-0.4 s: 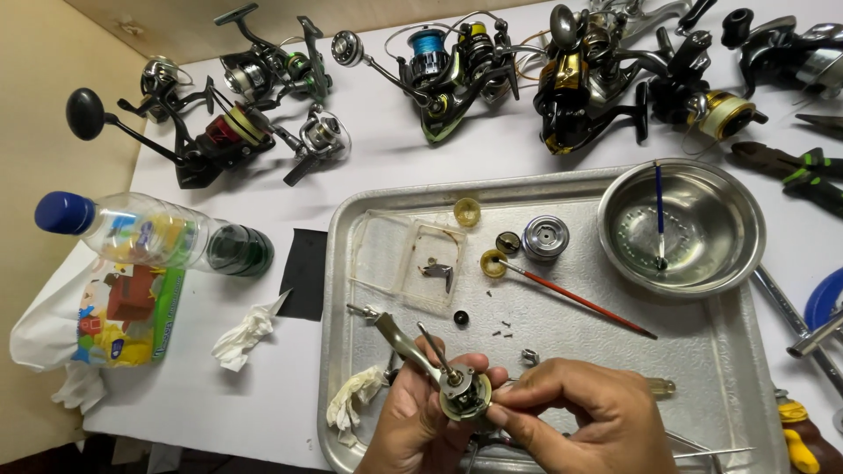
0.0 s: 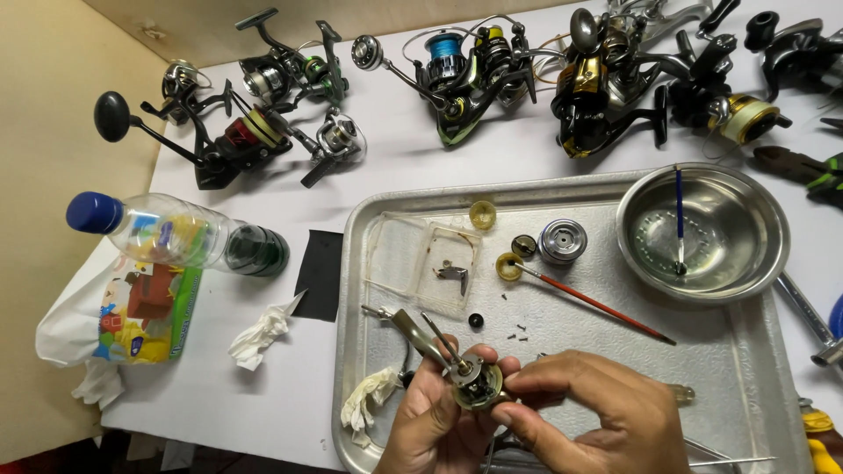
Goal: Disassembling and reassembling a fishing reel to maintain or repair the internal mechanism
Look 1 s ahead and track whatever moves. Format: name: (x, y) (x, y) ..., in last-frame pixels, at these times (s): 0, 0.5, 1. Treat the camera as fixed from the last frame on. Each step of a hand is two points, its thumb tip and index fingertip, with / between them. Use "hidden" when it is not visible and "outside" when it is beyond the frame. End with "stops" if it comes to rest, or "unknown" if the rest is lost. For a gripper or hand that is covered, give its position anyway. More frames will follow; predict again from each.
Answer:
left hand: (454, 395)/(455, 343) (465, 391)/(443, 364) (472, 400)/(445, 375)
right hand: (491, 413)/(506, 384) (500, 400)/(520, 387) (507, 400)/(524, 396)

